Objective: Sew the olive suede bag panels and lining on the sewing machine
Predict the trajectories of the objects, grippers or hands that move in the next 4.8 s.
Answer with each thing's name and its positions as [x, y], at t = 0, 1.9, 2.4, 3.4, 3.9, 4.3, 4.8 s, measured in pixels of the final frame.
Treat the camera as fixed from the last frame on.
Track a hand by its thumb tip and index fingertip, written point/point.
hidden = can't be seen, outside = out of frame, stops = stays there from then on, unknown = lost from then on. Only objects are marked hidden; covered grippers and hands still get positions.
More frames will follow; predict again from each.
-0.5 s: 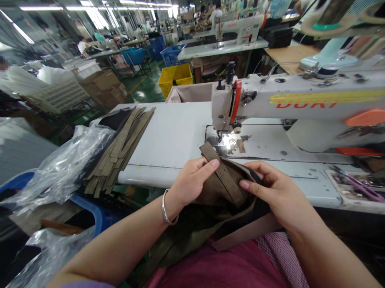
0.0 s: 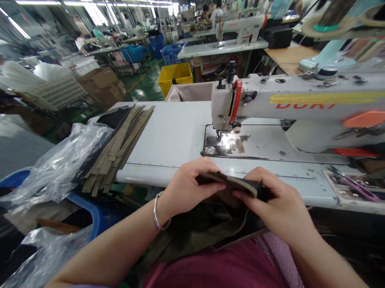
olive suede bag with black lining: [214, 212] [224, 212] [209, 221] [211, 222] [218, 223] [215, 225] [207, 212]
left hand: [226, 186]/[225, 182] [152, 177]/[156, 170] [177, 173]/[173, 155] [204, 193]/[211, 188] [201, 197]/[211, 200] [191, 201]/[191, 215] [209, 202]/[205, 181]
right hand: [241, 193]/[241, 187] [245, 193]/[250, 184] [215, 192]/[223, 193] [220, 178]/[220, 188] [223, 182]/[237, 197] [225, 184]/[247, 203] [213, 185]/[220, 198]

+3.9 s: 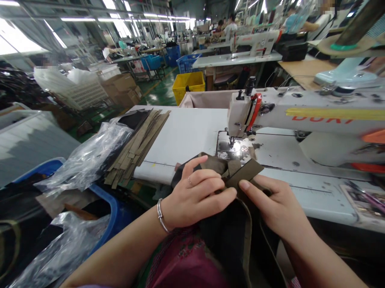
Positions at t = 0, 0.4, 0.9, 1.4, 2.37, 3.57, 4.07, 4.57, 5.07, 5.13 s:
olive suede bag with black lining: [236, 220] [233, 221] [223, 210] [197, 174] hidden hidden hidden hidden hidden hidden
black panel with tan strip and olive trim: hidden hidden hidden hidden hidden [15, 235] outside [114, 199] [203, 196] [203, 197]
left hand: [220, 195]/[229, 198] [211, 197]/[212, 209] [224, 202]/[221, 182] [154, 129]/[154, 118] [177, 174]/[183, 169] [37, 232]/[30, 235] outside unknown
right hand: [241, 183]/[252, 199] [243, 185]/[263, 204] [232, 184]/[236, 198] [255, 158]/[243, 148] [232, 183]/[229, 177] unknown

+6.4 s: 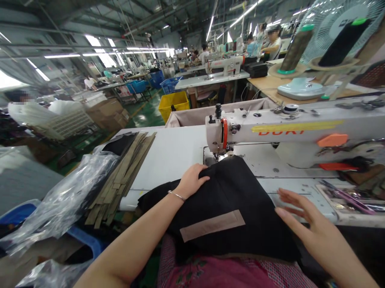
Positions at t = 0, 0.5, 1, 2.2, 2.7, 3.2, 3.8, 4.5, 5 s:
black panel with tan strip and olive trim: [223, 214] [219, 203] [220, 204] [170, 172] [156, 181] stops
blue plastic basket: [42, 252] [42, 252] [42, 252] [42, 252] outside outside stops
left hand: [209, 177]/[209, 169] [168, 195]/[160, 183] [165, 219]/[165, 211] outside outside outside outside outside outside
right hand: [277, 211]/[278, 192] [212, 206]/[208, 186] [220, 201]/[217, 181] [167, 199]/[160, 190] unknown

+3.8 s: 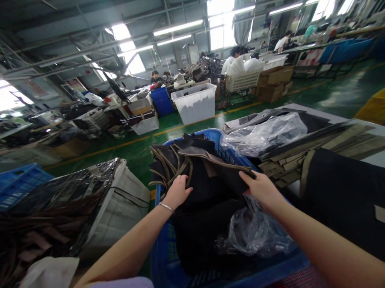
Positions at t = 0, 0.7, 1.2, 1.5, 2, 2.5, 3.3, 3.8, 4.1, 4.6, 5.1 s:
left hand: [195, 187]/[193, 178] [210, 173]/[214, 173] [190, 176]/[190, 178] [224, 176]/[228, 177] [181, 189]/[176, 185] [211, 178]/[213, 179] [195, 194]/[193, 193] [208, 190]/[208, 191] [205, 189]/[205, 187] [211, 186]/[212, 187] [179, 204]/[176, 191]
right hand: [241, 173]/[238, 175] [228, 178]/[227, 175] [234, 165]/[232, 166] [225, 180]/[227, 172] [239, 169]/[241, 167] [227, 178]/[225, 174] [234, 182]/[232, 176] [229, 189]/[225, 179] [230, 189]/[228, 180] [223, 193]/[221, 182] [231, 185]/[230, 179]

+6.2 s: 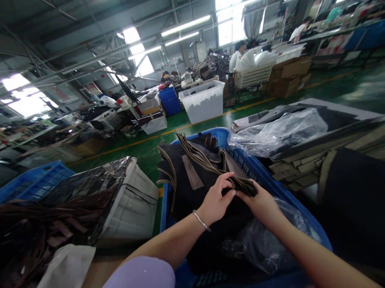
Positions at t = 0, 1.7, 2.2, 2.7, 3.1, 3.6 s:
bunch of black olive-trimmed panels: [209, 170] [211, 176] [210, 178] [216, 159] [214, 171] [216, 172]
right hand: [235, 194]/[238, 187] [244, 185]/[243, 182] [243, 188]/[241, 184] [234, 189]/[240, 179] [246, 182]/[248, 176] [248, 183]/[250, 177]

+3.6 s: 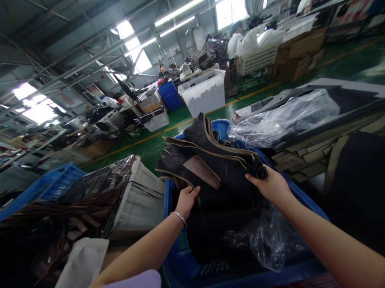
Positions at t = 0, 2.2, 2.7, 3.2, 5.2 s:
bunch of black olive-trimmed panels: [215, 166] [215, 160] [218, 163] [224, 154] [231, 161]
left hand: [202, 187]/[200, 191] [242, 173]/[248, 177] [171, 151]/[168, 153] [205, 135]/[205, 134] [173, 148]/[171, 150]
right hand: [249, 175]/[251, 169] [248, 174]/[253, 165] [253, 174]/[259, 165] [247, 178]/[249, 161] [250, 163]/[253, 161]

